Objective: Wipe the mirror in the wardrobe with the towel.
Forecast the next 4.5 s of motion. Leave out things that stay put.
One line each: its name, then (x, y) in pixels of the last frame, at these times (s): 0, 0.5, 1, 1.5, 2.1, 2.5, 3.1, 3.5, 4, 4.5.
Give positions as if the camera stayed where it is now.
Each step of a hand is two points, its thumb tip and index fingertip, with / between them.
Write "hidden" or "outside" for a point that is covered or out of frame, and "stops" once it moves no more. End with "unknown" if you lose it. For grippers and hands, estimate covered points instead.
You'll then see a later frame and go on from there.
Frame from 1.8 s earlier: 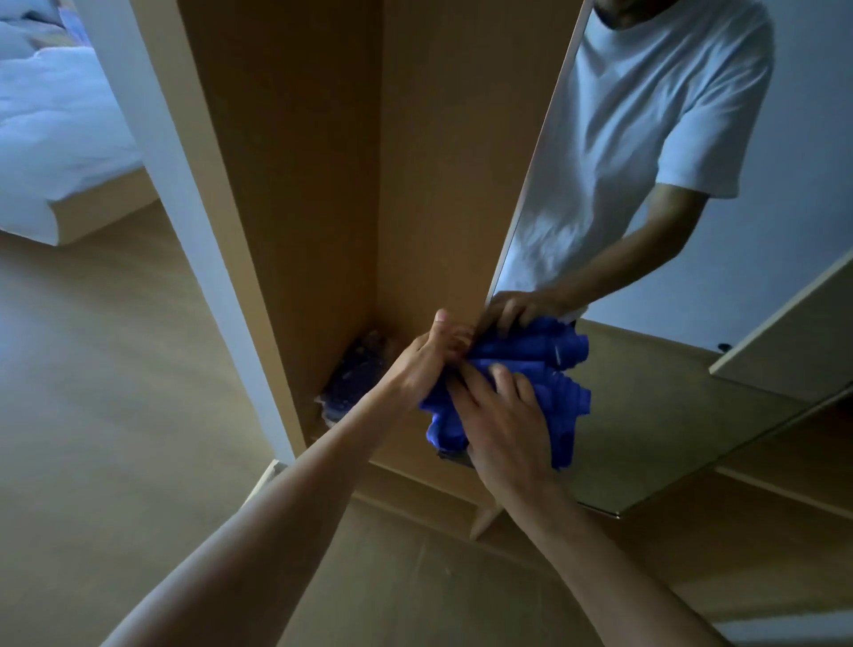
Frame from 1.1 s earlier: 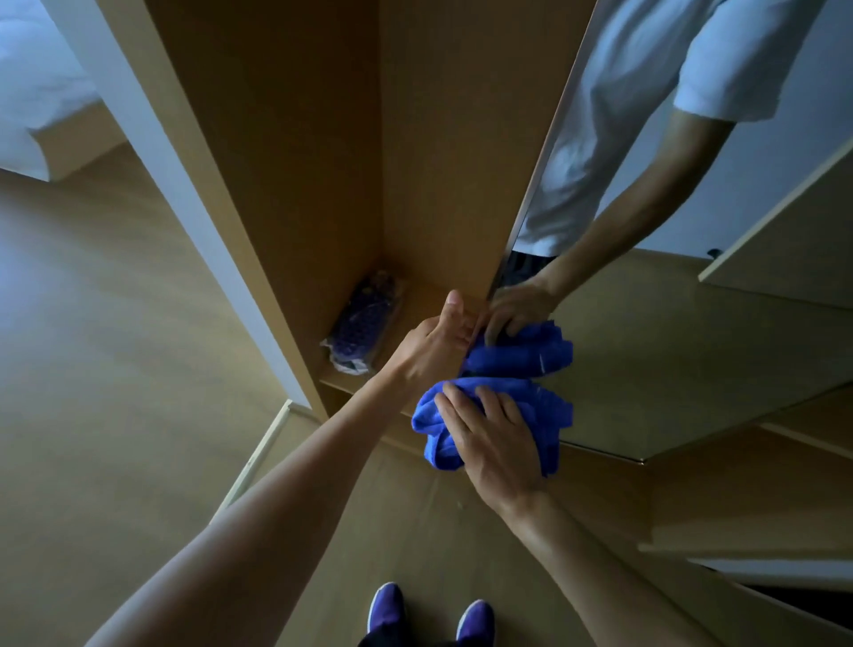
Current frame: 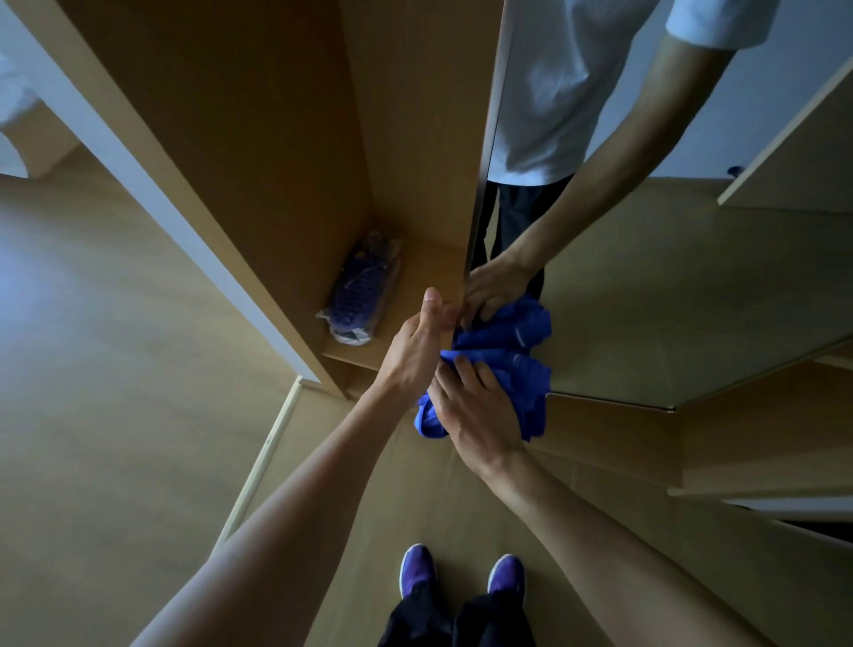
blue towel: (490, 391) (497, 427) (470, 443) (463, 418) (554, 421) (522, 423) (604, 426) (621, 432) (659, 443) (697, 441)
tall framed mirror: (653, 200) (635, 218) (642, 225) (631, 225) (634, 217) (617, 209) (606, 194) (598, 200) (597, 173) (584, 130)
left hand: (432, 287)/(466, 311) (432, 300)/(461, 326) (446, 333)/(464, 326) (448, 333)/(459, 325) (447, 336)/(440, 326) (450, 340)/(437, 330) (462, 340)/(441, 331) (474, 353)/(451, 336) (538, 421)/(521, 398) (786, 390)/(818, 364)
right hand: (456, 399)/(437, 376) (480, 430)/(461, 406) (486, 417)/(472, 426) (462, 397)/(449, 387) (570, 406)/(560, 398) (538, 400)/(525, 396) (619, 407)/(602, 403) (634, 411)/(617, 408) (665, 424)/(672, 426) (695, 417)/(706, 418)

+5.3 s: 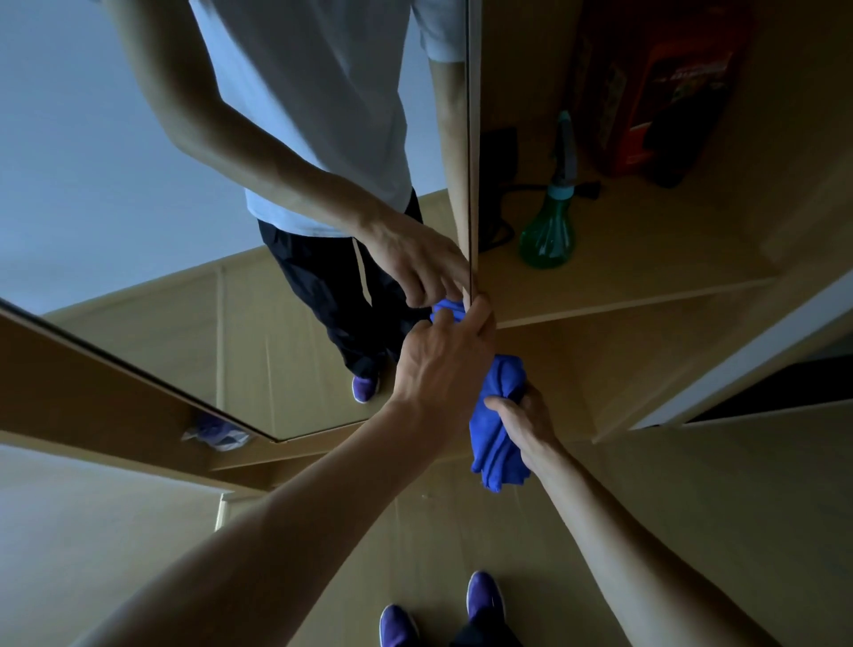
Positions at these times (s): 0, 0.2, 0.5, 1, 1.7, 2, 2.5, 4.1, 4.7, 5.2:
blue towel: (498, 422) (502, 403) (504, 417) (498, 422) (502, 427) (511, 388) (514, 408) hidden (554, 114) outside
tall framed mirror: (267, 193) (263, 188) (275, 189) (270, 183) (245, 128) (249, 122) (216, 89) hidden hidden outside
left hand: (466, 358)/(482, 301) (455, 343)/(473, 305) (456, 342)/(482, 301) (451, 352)/(484, 309) (441, 334)/(488, 280) (446, 344)/(490, 271) (449, 286)/(478, 243) unknown
right hand: (487, 398)/(495, 392) (492, 382)/(499, 379) (495, 403)/(500, 403) (496, 400)/(496, 395) (501, 407)/(501, 409) (506, 360)/(507, 351) (506, 376)/(504, 381) unknown

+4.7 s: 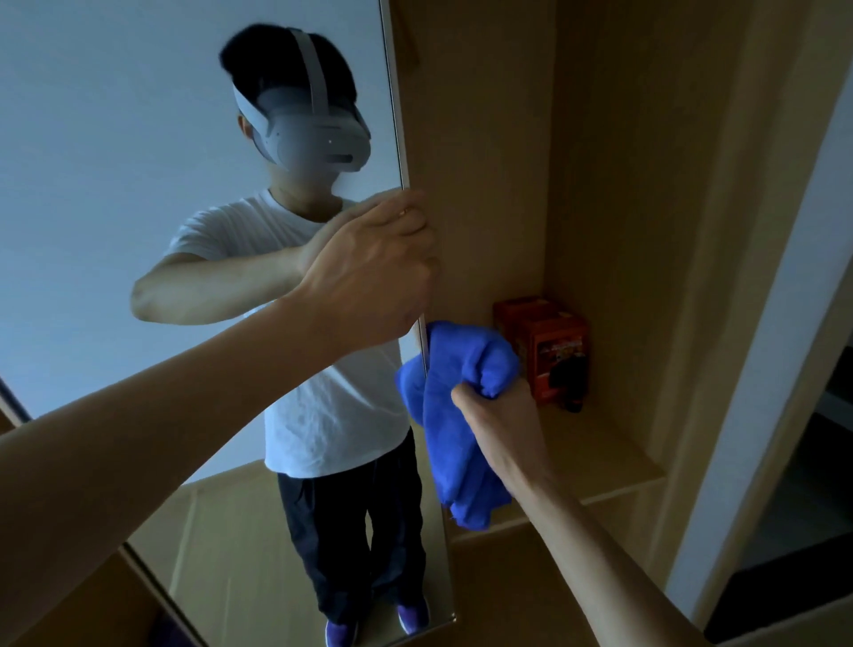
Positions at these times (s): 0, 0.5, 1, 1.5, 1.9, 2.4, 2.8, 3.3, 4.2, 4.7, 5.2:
blue towel: (468, 416) (461, 378) (465, 412) (454, 280) (468, 365) (459, 243) (471, 335) (458, 150) (442, 18) (452, 99) outside
tall framed mirror: hidden (219, 296) (201, 277) (180, 255) (179, 242) (151, 232) (147, 218) (154, 216) (146, 181) (143, 165) (148, 153)
right hand: (455, 392)/(461, 398) (447, 339)/(454, 357) (447, 375)/(456, 378) (445, 247)/(451, 267) (446, 323)/(456, 327) (448, 205)/(452, 230) (457, 287)/(464, 303) (442, 94)/(447, 102) outside (426, 33)/(439, 14) outside

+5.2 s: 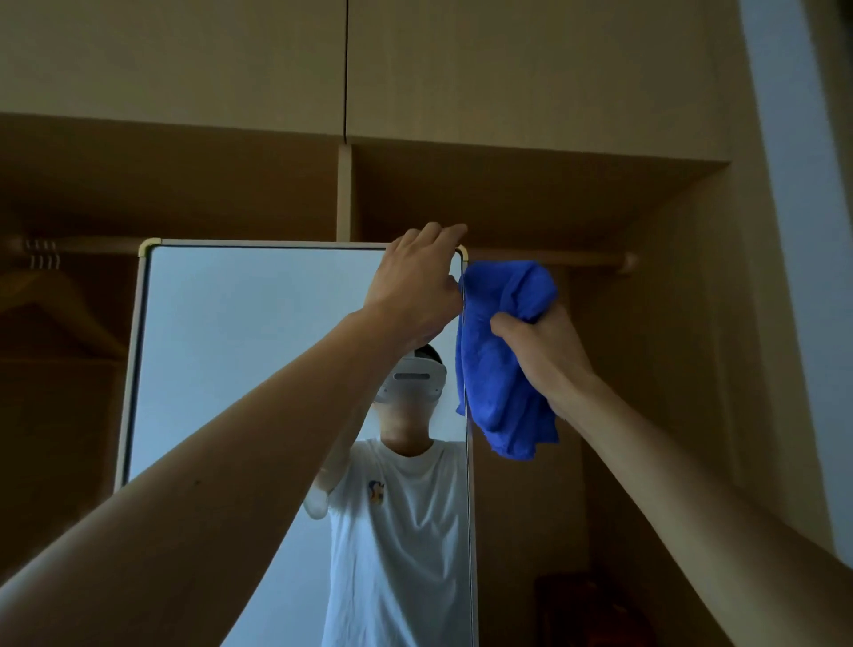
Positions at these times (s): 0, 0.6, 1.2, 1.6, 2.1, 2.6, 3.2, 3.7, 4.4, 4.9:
blue towel: (508, 356) (508, 333) (520, 277) (496, 243) (392, 244) (479, 237) (279, 242) (345, 243) (209, 246) (182, 245)
tall framed mirror: (300, 454) (297, 444) (304, 430) (299, 407) (297, 394) (295, 410) (290, 406) (279, 407) (229, 428) (251, 436)
left hand: (447, 276)/(458, 219) (445, 279)/(450, 211) (385, 251)/(399, 230) (321, 244)/(338, 235) (315, 247)/(326, 253) (241, 231)/(257, 240) (178, 240)/(203, 223) (130, 250)/(159, 217) (83, 209)/(132, 216) (26, 169)/(130, 203)
right hand: (496, 328)/(505, 337) (490, 293)/(498, 294) (493, 255)/(498, 255) (474, 233)/(483, 231) (368, 223)/(378, 227) (452, 226)/(460, 225) (251, 217)/(260, 222) (314, 217)/(327, 222) (186, 216)/(184, 221) (137, 227)/(140, 222)

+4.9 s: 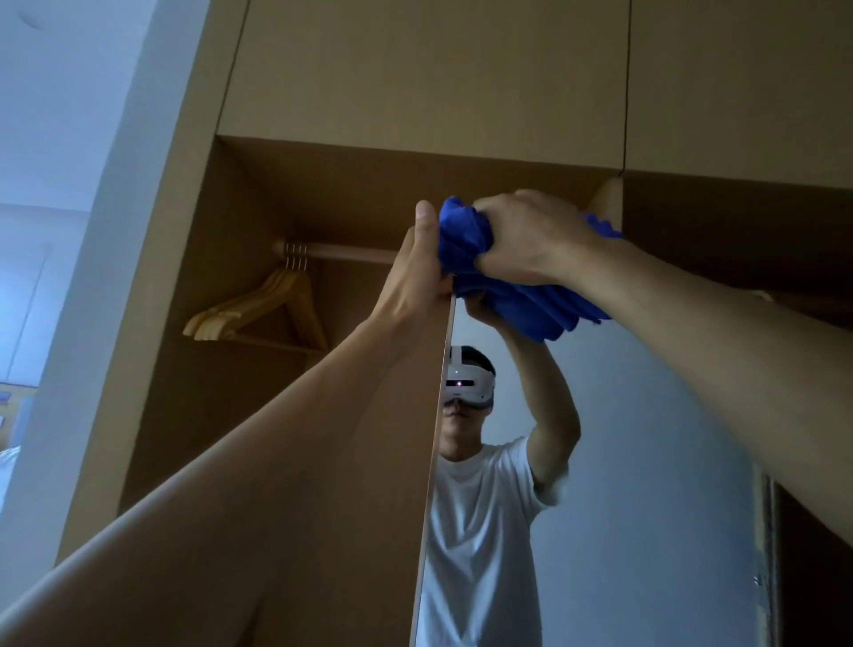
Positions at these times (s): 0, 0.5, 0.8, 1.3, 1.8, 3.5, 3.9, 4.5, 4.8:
blue towel: (517, 273) (518, 248) (506, 271) (487, 446) (537, 348) hidden outside outside outside
tall framed mirror: (604, 467) (606, 477) (600, 482) (606, 494) (597, 515) (638, 559) (650, 582) (658, 623) outside
left hand: (419, 202)/(450, 229) (393, 234)/(446, 261) (372, 245)/(429, 271) (430, 264)/(448, 281) (450, 288)/(483, 312) (745, 520)/(733, 473) (781, 599)/(761, 548) outside/(753, 602) outside/(761, 638)
right hand: (478, 254)/(486, 250) (458, 264)/(444, 245) (432, 303)/(428, 298) (437, 501)/(423, 494) (509, 374)/(499, 317) unknown

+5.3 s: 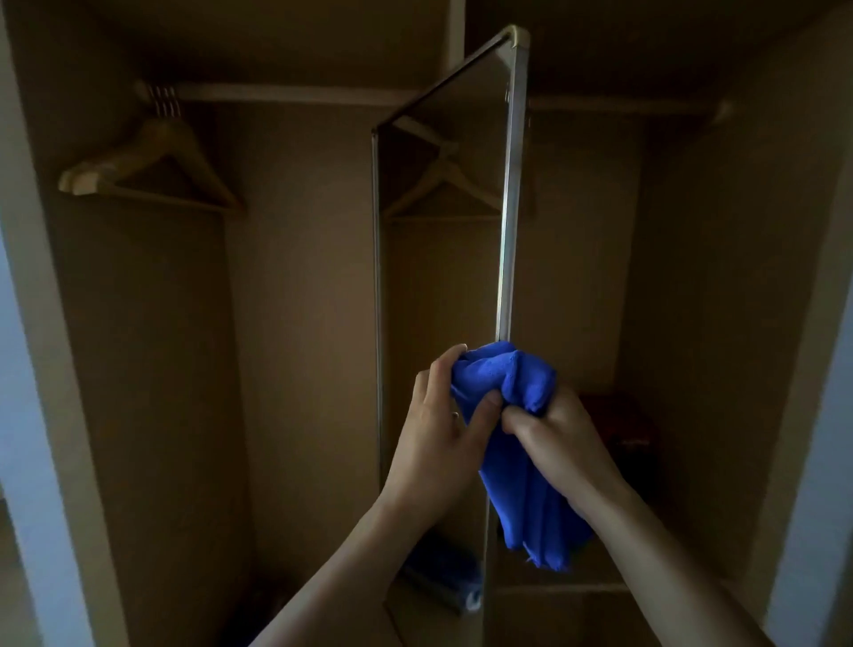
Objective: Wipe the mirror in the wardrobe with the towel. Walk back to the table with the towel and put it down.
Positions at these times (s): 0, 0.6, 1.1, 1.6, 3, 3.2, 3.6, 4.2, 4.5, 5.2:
blue towel: (516, 448) (459, 449) (440, 437) (435, 409) (424, 447) (433, 500) (532, 645) outside hidden hidden
tall framed mirror: (443, 360) (420, 346) (415, 345) (421, 327) (392, 336) (392, 336) (392, 336) hidden hidden hidden
left hand: (493, 395)/(467, 347) (440, 388)/(417, 343) (425, 381)/(405, 339) (423, 363)/(406, 327) (417, 413)/(394, 387) (424, 464)/(412, 437) (545, 605)/(540, 557) outside unknown
right hand: (497, 409)/(481, 402) (441, 406)/(428, 382) (428, 402)/(417, 384) (428, 382)/(419, 369) (420, 427)/(419, 411) (435, 467)/(440, 455) (555, 580)/(554, 582) outside unknown

